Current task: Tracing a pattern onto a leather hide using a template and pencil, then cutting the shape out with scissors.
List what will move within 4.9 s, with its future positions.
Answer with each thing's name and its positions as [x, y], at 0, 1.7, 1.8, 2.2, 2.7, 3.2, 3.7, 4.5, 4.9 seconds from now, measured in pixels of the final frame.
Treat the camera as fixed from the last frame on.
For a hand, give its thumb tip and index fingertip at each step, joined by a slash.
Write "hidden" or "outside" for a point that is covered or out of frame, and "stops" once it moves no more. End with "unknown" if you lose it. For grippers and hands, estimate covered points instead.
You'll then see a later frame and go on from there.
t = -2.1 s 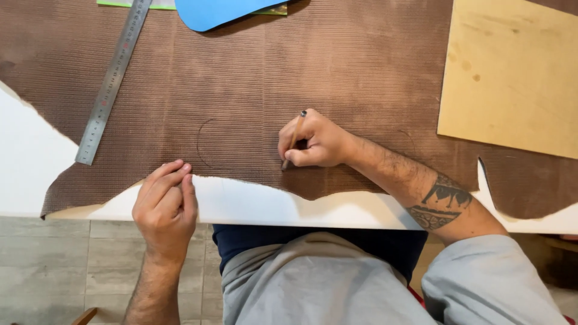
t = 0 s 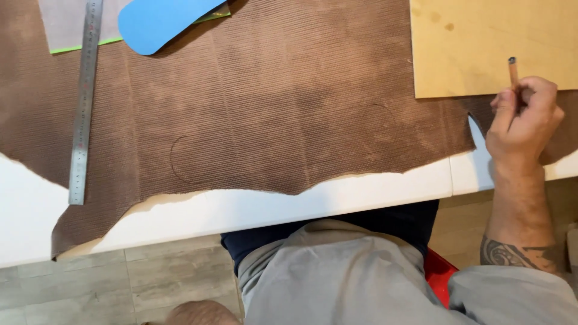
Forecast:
wooden pencil: [515, 79] outside stops
large metal scissors: hidden outside outside [472, 139] [381, 188] [457, 220] [420, 219] [397, 196] [396, 202]
right hand: [510, 86]/[515, 85] outside outside [468, 168]/[481, 162] [397, 233]/[379, 199] [465, 266]/[432, 235] [412, 254]/[411, 254] [382, 217]/[380, 216] [378, 224]/[379, 221]

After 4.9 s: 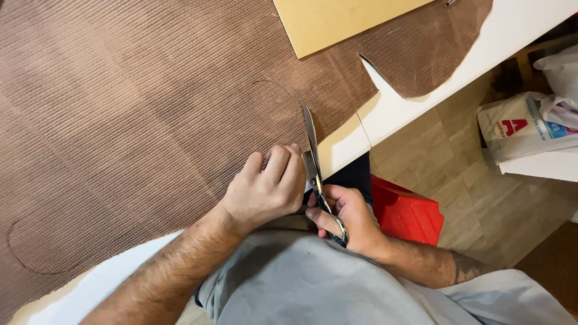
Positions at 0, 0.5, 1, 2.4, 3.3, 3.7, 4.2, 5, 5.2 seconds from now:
large metal scissors: [318, 182] [321, 162] [318, 151] [319, 144] [317, 126] [323, 123] [332, 120] [320, 107] [320, 104]
left hand: [293, 149]/[294, 150] [293, 148]/[292, 148] [291, 146]/[294, 148] [272, 145]/[281, 126] [277, 145]/[282, 125] [277, 142]/[282, 124] [279, 137]/[282, 122] stops
right hand: [308, 213]/[308, 209] [318, 192]/[319, 194] [318, 183]/[318, 185] [323, 176]/[324, 178] [323, 155]/[325, 155] [328, 147]/[333, 148] [346, 145]/[345, 140] [334, 130]/[332, 127] [335, 126]/[330, 124]

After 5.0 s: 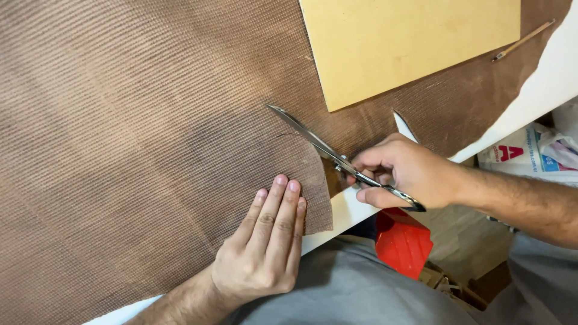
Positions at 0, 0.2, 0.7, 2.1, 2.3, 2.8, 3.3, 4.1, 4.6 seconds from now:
large metal scissors: [343, 164] [345, 162] [351, 156] [360, 122] [343, 124] [333, 124] [331, 126] [313, 132] [291, 141]
left hand: [300, 223]/[305, 200] [299, 224]/[305, 198] [298, 219]/[304, 198] [281, 242]/[296, 201] [282, 241]/[299, 203] [270, 250]/[292, 202] [270, 250]/[292, 204] [270, 259]/[285, 203] [271, 262]/[285, 204]
right hand: [356, 195]/[354, 189] [358, 192]/[352, 186] [369, 182]/[361, 169] [399, 120]/[412, 112] [383, 129]/[388, 124] [366, 127]/[376, 118] [363, 132]/[368, 124] [342, 138]/[352, 128] [327, 152]/[325, 139]

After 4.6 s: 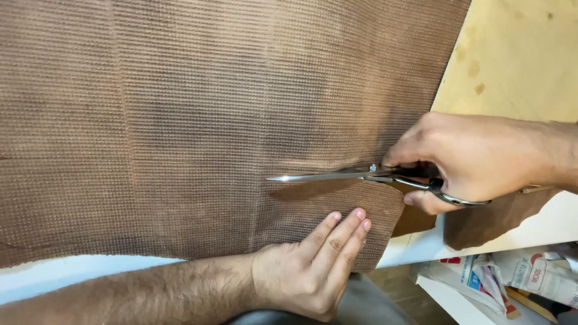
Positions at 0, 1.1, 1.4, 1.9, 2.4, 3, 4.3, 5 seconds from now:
large metal scissors: [373, 173] [362, 172] [349, 169] [352, 171] [350, 167] [334, 167] [303, 163] [289, 160]
left hand: [342, 281]/[367, 232] [339, 274]/[361, 235] [338, 274]/[363, 233] [337, 275]/[361, 234] [246, 269]/[254, 244] [242, 279]/[257, 249] [243, 286]/[256, 256] [194, 302]/[213, 271]
right hand: [406, 200]/[407, 189] [390, 213]/[386, 182] [371, 209]/[385, 185] [373, 199]/[395, 183] [373, 197]/[380, 179] [355, 202]/[367, 184] [327, 194]/[350, 180] [318, 196]/[328, 177]

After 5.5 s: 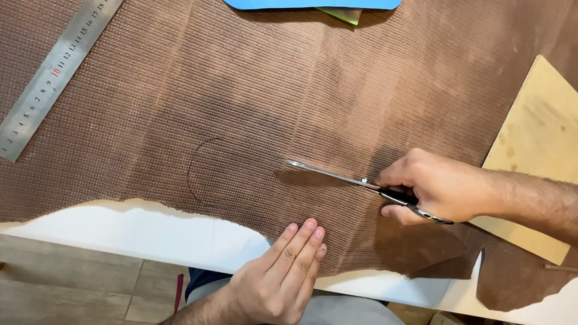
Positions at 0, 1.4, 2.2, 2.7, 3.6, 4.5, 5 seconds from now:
large metal scissors: [364, 184] [343, 176] [344, 176] [321, 168] [299, 159] [288, 153] [292, 142]
left hand: [319, 262]/[326, 248] [274, 253]/[290, 234] [249, 235]/[258, 218] [250, 233]/[260, 220] [241, 237]/[256, 222] [236, 238]/[254, 222] [242, 234]/[255, 222]
right hand: [381, 212]/[397, 202] [361, 207]/[373, 194] [360, 206]/[364, 190] [340, 199]/[350, 186] [317, 193]/[317, 174] [309, 181]/[307, 166] [324, 160]/[323, 154]

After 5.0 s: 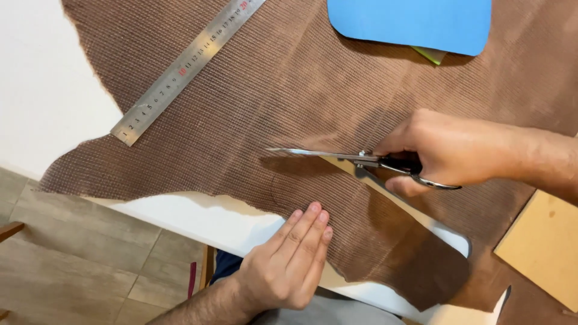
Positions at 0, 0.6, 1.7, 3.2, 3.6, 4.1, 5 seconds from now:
large metal scissors: [362, 160] outside [307, 277] [268, 230] [263, 231] [253, 214] [384, 288]
left hand: [324, 242]/[332, 231] [393, 299]/[394, 286] [269, 207]/[259, 220] [236, 205]/[245, 203] [235, 193]/[239, 199] [218, 202]/[240, 186] [237, 185]/[240, 172]
right hand: [394, 182]/[392, 176] outside [306, 319]/[308, 314] [252, 266]/[253, 264] [248, 268]/[246, 269] [232, 241]/[227, 242] [384, 317]/[378, 294]

